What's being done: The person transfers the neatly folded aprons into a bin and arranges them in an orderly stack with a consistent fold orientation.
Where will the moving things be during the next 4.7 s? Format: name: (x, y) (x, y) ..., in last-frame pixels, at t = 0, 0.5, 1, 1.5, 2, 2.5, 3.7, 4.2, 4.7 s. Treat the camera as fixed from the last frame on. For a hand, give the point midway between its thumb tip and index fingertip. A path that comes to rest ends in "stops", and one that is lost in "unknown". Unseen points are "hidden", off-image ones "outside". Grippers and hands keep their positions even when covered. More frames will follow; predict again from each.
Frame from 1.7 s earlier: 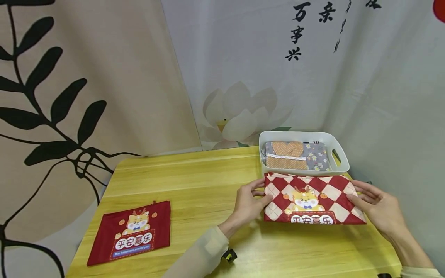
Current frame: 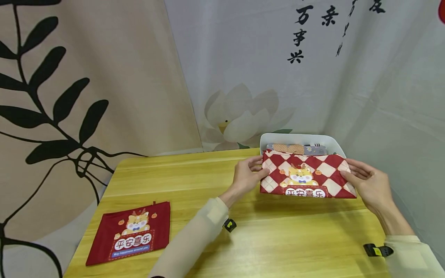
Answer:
red and cream checkered folded apron: (306, 175) (304, 166) (303, 159) (302, 154) (301, 152) (302, 150) (300, 158) stops
left hand: (262, 162) (262, 154) (262, 148) (262, 142) (262, 141) (264, 140) (265, 141) (264, 135) (260, 133)
right hand: (336, 166) (334, 156) (332, 150) (330, 144) (329, 142) (330, 141) (331, 142) (332, 136) (328, 135)

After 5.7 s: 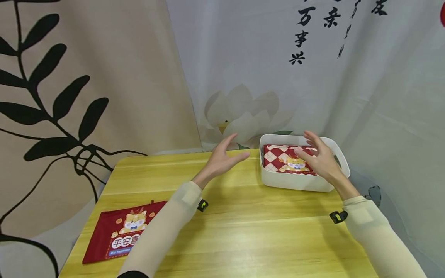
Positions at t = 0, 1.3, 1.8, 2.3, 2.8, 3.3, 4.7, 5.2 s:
solid red folded apron with cartoon print: (128, 231) (128, 231) (128, 231) (128, 231) (128, 231) (128, 231) (132, 230) (140, 228)
left hand: (238, 142) (191, 166) (166, 173) (150, 184) (137, 194) (124, 201) (103, 221) (110, 223)
right hand: (296, 140) (241, 160) unknown

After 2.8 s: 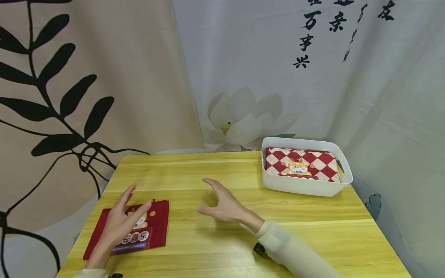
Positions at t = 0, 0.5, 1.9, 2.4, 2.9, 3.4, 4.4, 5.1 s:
solid red folded apron with cartoon print: (131, 229) (131, 229) (133, 228) (141, 226) (146, 225) (148, 225) (153, 225) (163, 215)
left hand: (138, 192) (125, 199) (104, 217) (112, 220) (119, 220) (119, 221) (120, 217) (130, 207)
right hand: (196, 192) (186, 200) (162, 219) (165, 219) (169, 218) (172, 214) (178, 209) (188, 198)

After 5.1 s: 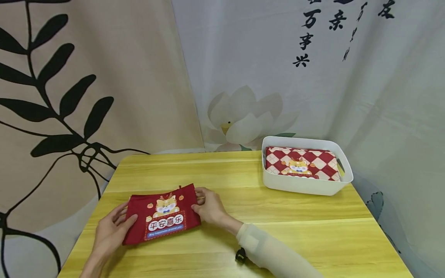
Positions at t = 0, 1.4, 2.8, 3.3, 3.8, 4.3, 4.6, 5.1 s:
solid red folded apron with cartoon print: (163, 215) (201, 190) (235, 171) (244, 168) (251, 165) (260, 164) (265, 163) (274, 161)
left hand: (130, 207) (167, 180) (203, 158) (212, 155) (218, 153) (226, 151) (231, 150) (240, 147)
right hand: (189, 198) (224, 178) (261, 163) (271, 161) (278, 159) (287, 157) (292, 156) (301, 155)

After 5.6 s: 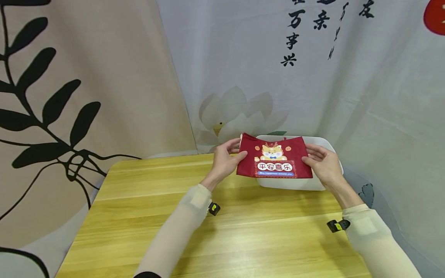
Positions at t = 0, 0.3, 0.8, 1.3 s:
solid red folded apron with cartoon print: (274, 158) (278, 156) (285, 154) (290, 153)
left hand: (240, 145) (244, 144) (251, 142) (256, 141)
right hand: (299, 150) (302, 149) (309, 147) (314, 146)

